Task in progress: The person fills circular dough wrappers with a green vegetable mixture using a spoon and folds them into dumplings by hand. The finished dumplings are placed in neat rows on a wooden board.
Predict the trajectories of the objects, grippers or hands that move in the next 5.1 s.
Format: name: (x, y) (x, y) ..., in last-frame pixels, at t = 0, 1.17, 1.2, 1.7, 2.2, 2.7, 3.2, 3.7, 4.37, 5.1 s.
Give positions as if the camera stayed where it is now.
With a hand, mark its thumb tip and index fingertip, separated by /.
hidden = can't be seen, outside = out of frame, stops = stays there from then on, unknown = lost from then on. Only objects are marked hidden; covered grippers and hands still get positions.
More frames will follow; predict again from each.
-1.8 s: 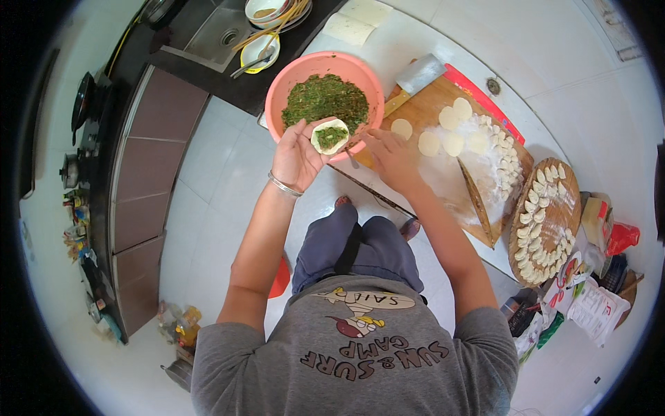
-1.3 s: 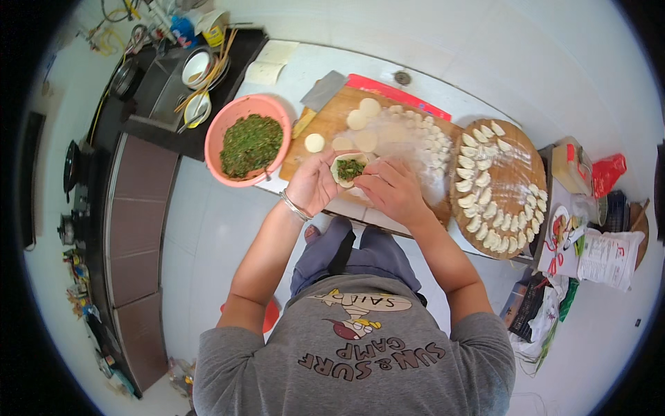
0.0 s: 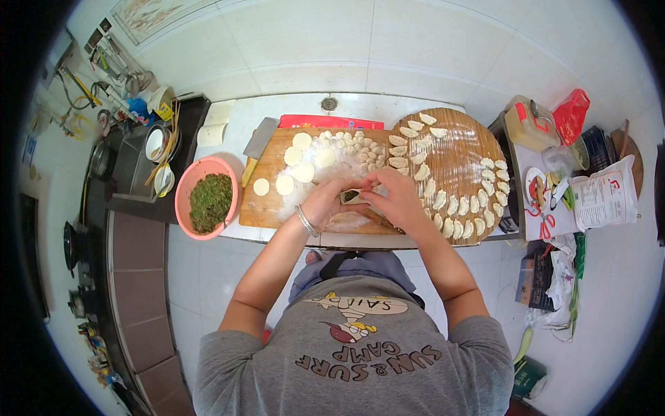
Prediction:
dough wrapper folded into a dumpling: (352, 196) (363, 191) (363, 191) (364, 190) (365, 192) (366, 193) (366, 194) (366, 198) (366, 198) (377, 189)
left hand: (348, 178)/(366, 182) (342, 176)/(365, 179) (342, 177)/(365, 179) (341, 177)/(365, 177) (345, 179)/(368, 181) (351, 181)/(370, 184) (353, 184)/(371, 185) (358, 187)/(374, 189) (361, 187)/(375, 189) (354, 170)/(382, 169)
right hand: (364, 196)/(366, 186) (383, 194)/(388, 190) (383, 193)/(388, 189) (380, 194)/(385, 188) (383, 197)/(386, 193) (383, 195)/(387, 188) (384, 195)/(386, 190) (383, 202)/(385, 198) (382, 202)/(384, 198) (389, 193)/(386, 186)

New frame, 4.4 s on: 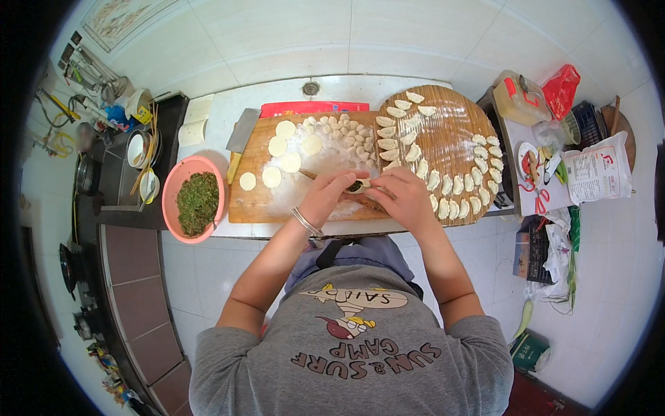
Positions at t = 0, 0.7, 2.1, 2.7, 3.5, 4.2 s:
dough wrapper folded into a dumpling: (357, 186) (368, 176) (374, 184) (373, 190) (376, 195) (377, 196)
left hand: (352, 175)/(366, 176) (343, 158)/(372, 155) (357, 173)/(379, 168) (359, 174)/(381, 172) (364, 177)/(386, 177) (359, 173)/(385, 180)
right hand: (375, 189)/(377, 185) (382, 179)/(378, 173) (384, 178)/(383, 172) (381, 183)/(381, 177) stops

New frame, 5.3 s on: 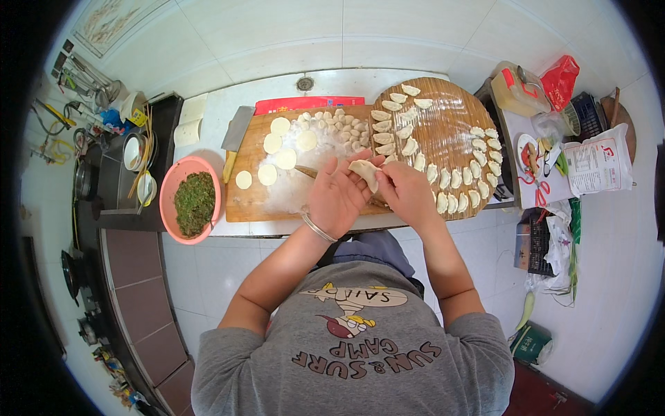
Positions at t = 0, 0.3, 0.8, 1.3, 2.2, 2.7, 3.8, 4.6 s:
dough wrapper folded into a dumpling: (365, 173) (357, 167) (364, 165) (363, 167) (370, 176) (372, 179) (379, 191) (385, 197)
left hand: (332, 156)/(369, 152) (322, 152)/(359, 146) (328, 154)/(365, 146) (329, 153)/(367, 147) (346, 159)/(377, 158) (349, 161)/(381, 161) (370, 172)/(392, 169) (374, 170)/(400, 185)
right hand: (377, 174)/(385, 177) (387, 169)/(388, 169) (379, 179)/(384, 176) (389, 178)/(383, 170) (389, 183)/(388, 178) (392, 186)/(387, 178) (392, 184)/(391, 179) (396, 189)/(392, 182)

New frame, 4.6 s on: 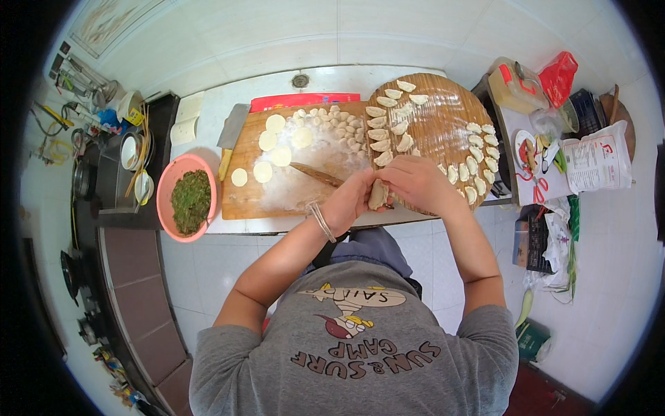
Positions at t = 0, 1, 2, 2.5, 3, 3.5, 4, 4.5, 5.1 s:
dough wrapper folded into a dumpling: (378, 193) (450, 163) (450, 155) stops
dough wrapper folded into a dumpling: (263, 172) (263, 172) (263, 172) (263, 172) (261, 165) (190, 244) (188, 248) (182, 243) (181, 225)
metal spoon: (206, 217) (206, 217) (206, 217) (206, 217) (206, 217) (198, 218) (188, 207) (198, 208) (168, 222)
left hand: (367, 167)/(394, 181) (444, 151)/(453, 158) (374, 151)/(380, 154) (264, 175)/(255, 173) (270, 172)/(267, 170) (189, 246)/(191, 237) (186, 250)/(191, 241) (180, 245)/(185, 236) (171, 223)/(183, 212)
right hand: (389, 185)/(384, 179) (448, 167)/(450, 154) (434, 146)/(437, 138) (339, 174)/(341, 164) (304, 192)/(307, 184) (218, 227)/(212, 223) (211, 214)/(202, 211) (208, 203)/(211, 203) (195, 221)/(186, 218)

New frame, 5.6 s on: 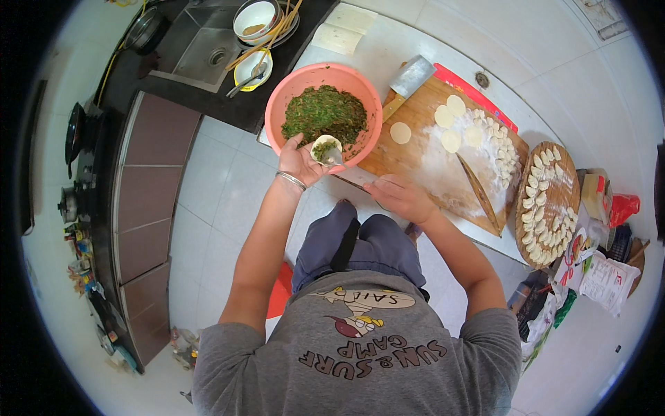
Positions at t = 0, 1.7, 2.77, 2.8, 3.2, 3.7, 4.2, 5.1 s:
dough wrapper folded into a dumpling: (326, 150) (330, 138) (329, 137) (329, 137) (332, 139) (321, 139) (298, 158) (310, 146)
metal spoon: (353, 174) (359, 152) (365, 148) (363, 150) (339, 165) (383, 123) (357, 141) (349, 135)
left hand: (303, 133)/(331, 134) (300, 123)/(332, 121) (299, 126)/(330, 122) (300, 126)/(331, 122) (308, 128)/(335, 125) (288, 134)/(317, 125) (269, 157)/(297, 147) (279, 139)/(308, 131)
right hand: (381, 197)/(369, 187) (380, 161)/(375, 157) (386, 173)/(374, 161) (384, 176)/(371, 164) (355, 192)/(346, 182) (401, 142)/(395, 130) (358, 151)/(354, 147) (373, 139)/(365, 138)

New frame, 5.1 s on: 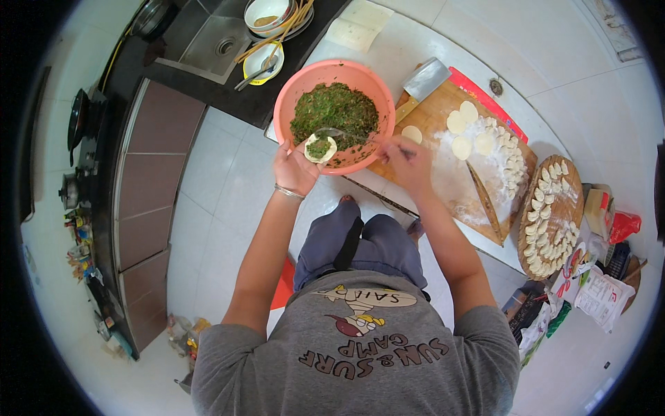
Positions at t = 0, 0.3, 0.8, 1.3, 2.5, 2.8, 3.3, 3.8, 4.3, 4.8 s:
dough wrapper folded into a dumpling: (320, 148) (324, 139) (328, 138) (323, 139) (526, 209) (554, 232) (560, 236) (555, 238) (557, 230) (552, 232)
metal spoon: (362, 139) (361, 154) (372, 139) (379, 123) (383, 171) stops
left hand: (288, 137)/(318, 130) (290, 128)/(323, 122) (298, 126)/(329, 120) (290, 131)/(320, 121) (516, 183)/(528, 189) (550, 208)/(555, 213) (561, 215)/(561, 218) (559, 216)/(560, 228) (556, 210)/(560, 221) (550, 211)/(555, 221)
right hand: (385, 145)/(377, 143) (386, 166)/(380, 158) (396, 139)/(387, 140) (415, 124)/(403, 126) (534, 221)/(540, 209) (561, 245)/(568, 236) (562, 249)/(567, 245) (562, 242)/(566, 235) (558, 244)/(563, 237) (556, 242)/(560, 241)

